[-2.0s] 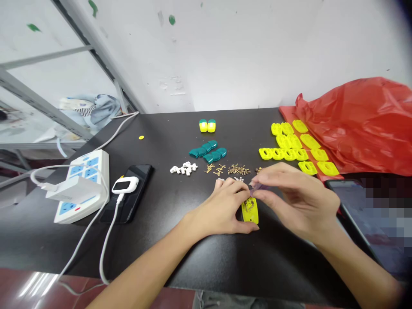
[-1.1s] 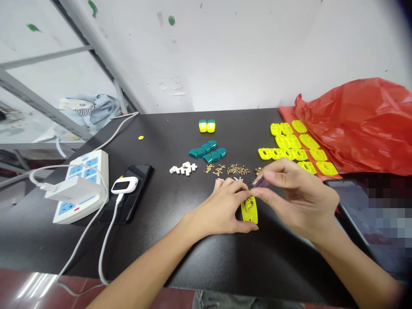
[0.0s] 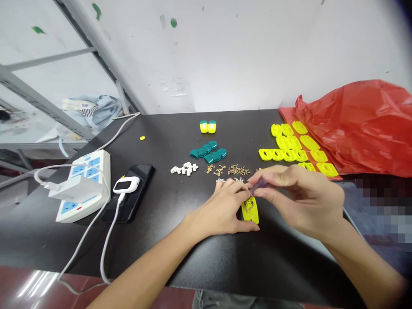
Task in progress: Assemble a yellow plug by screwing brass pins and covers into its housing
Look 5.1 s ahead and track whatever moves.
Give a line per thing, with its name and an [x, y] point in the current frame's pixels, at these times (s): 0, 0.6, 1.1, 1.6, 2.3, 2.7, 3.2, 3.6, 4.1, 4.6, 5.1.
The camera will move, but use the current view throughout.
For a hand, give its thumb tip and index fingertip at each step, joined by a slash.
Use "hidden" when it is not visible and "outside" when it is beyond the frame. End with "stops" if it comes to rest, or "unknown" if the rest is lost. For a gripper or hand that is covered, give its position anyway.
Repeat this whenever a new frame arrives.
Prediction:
right hand: [258, 193]/[262, 190] [252, 193]/[267, 206] [260, 192]/[259, 186] [252, 192]/[261, 202] [254, 193]/[259, 193] [254, 194]/[259, 198] [253, 194]/[260, 200] [256, 194]/[258, 194] [260, 195]/[261, 189] stops

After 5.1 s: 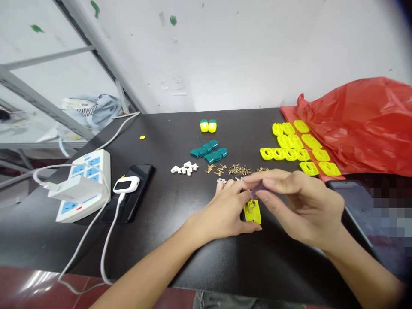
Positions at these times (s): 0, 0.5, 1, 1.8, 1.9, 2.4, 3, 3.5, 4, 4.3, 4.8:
right hand: [261, 199]/[262, 191] [264, 194]/[265, 185] [259, 199]/[263, 189] [260, 195]/[261, 191] [257, 194]/[262, 192] [258, 194]/[260, 194] [253, 196]/[261, 199] [255, 195]/[260, 196] [258, 192]/[261, 192] stops

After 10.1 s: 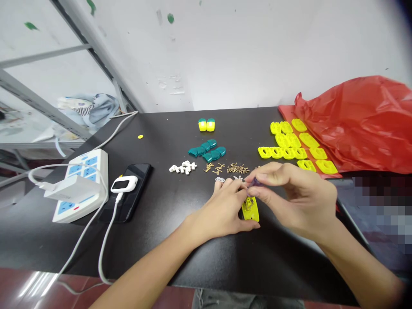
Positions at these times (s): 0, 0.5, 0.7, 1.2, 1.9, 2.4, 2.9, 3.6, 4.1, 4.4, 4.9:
purple-handled screwdriver: [254, 183] [253, 181] [253, 183] [251, 186] [254, 185] [269, 180] [271, 172] [256, 195] [256, 197] [257, 194] [261, 191]
left hand: [260, 229]/[252, 200] [260, 229]/[254, 197] [260, 229]/[255, 195] [264, 219]/[255, 194] [259, 225]/[256, 194] [260, 231]/[255, 197] [263, 232]/[252, 197] [231, 183]/[235, 181] [234, 180]/[234, 181] [234, 181]/[234, 183] [235, 183]/[235, 186]
right hand: [252, 191]/[262, 192] [254, 189]/[258, 189] [252, 188]/[259, 193] [252, 193]/[256, 200] [256, 193]/[259, 185] [278, 175]/[290, 163] [264, 170]/[261, 166] [242, 196]/[241, 194] [242, 197]/[242, 199] [242, 195]/[244, 196] [247, 185]/[241, 184]

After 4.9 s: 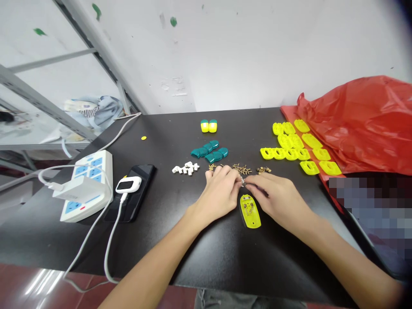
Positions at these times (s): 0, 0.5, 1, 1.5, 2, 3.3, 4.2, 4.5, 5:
purple-handled screwdriver: [264, 192] hidden hidden hidden hidden hidden hidden hidden [285, 172]
yellow plug base with brass pins: [250, 211] [250, 211] [253, 213] [247, 202] [246, 201] [250, 207] stops
yellow plug cover: [267, 153] [267, 153] [267, 153] [267, 153] [267, 153] [268, 154] [279, 154] [273, 158] [271, 159]
left hand: [238, 183]/[238, 187] [238, 181]/[240, 186] [246, 218]/[261, 174] [244, 209]/[246, 204] [246, 210]/[251, 207] [237, 205]/[261, 204] [217, 179]/[226, 176] [232, 191]/[236, 188] [228, 189]/[229, 193]
right hand: [250, 185]/[243, 185] [252, 187]/[247, 189] [257, 200]/[258, 210] [257, 197]/[257, 207] [258, 199]/[259, 208] [269, 162]/[269, 157] [277, 161]/[279, 158] [268, 162]/[271, 157] [268, 163]/[265, 155]

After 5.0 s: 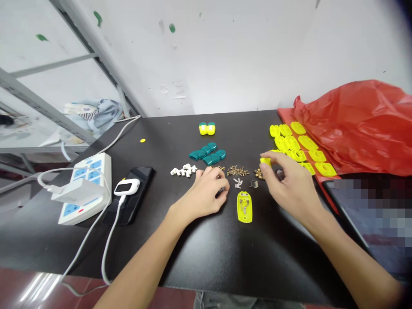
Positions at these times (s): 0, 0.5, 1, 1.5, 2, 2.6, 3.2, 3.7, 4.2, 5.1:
purple-handled screwdriver: [280, 174] [278, 177] [277, 178] [276, 185] [276, 184] [272, 187] [280, 183] [272, 186] [266, 187] [265, 187]
yellow plug cover: [266, 161] [264, 165] [263, 165] [248, 183] [251, 189] [247, 196] [248, 184] [224, 168] stops
small white plastic insert: hidden hidden [189, 168] [240, 182] [244, 186] [242, 194] hidden hidden hidden hidden
left hand: [225, 191]/[227, 195] [189, 169]/[192, 163] [193, 170]/[195, 166] [243, 188]/[246, 177] [249, 194]/[251, 182] [246, 196]/[250, 197] [259, 205]/[257, 172] [239, 176]/[228, 155] [234, 173]/[228, 155] [235, 175]/[231, 157]
right hand: [264, 165]/[261, 157] [259, 169]/[262, 158] [259, 169]/[260, 160] [248, 183]/[245, 174] [250, 186]/[243, 181] [247, 205]/[249, 193] [246, 187]/[254, 181] [261, 186]/[259, 189] [259, 188]/[254, 191] [258, 188]/[254, 189]

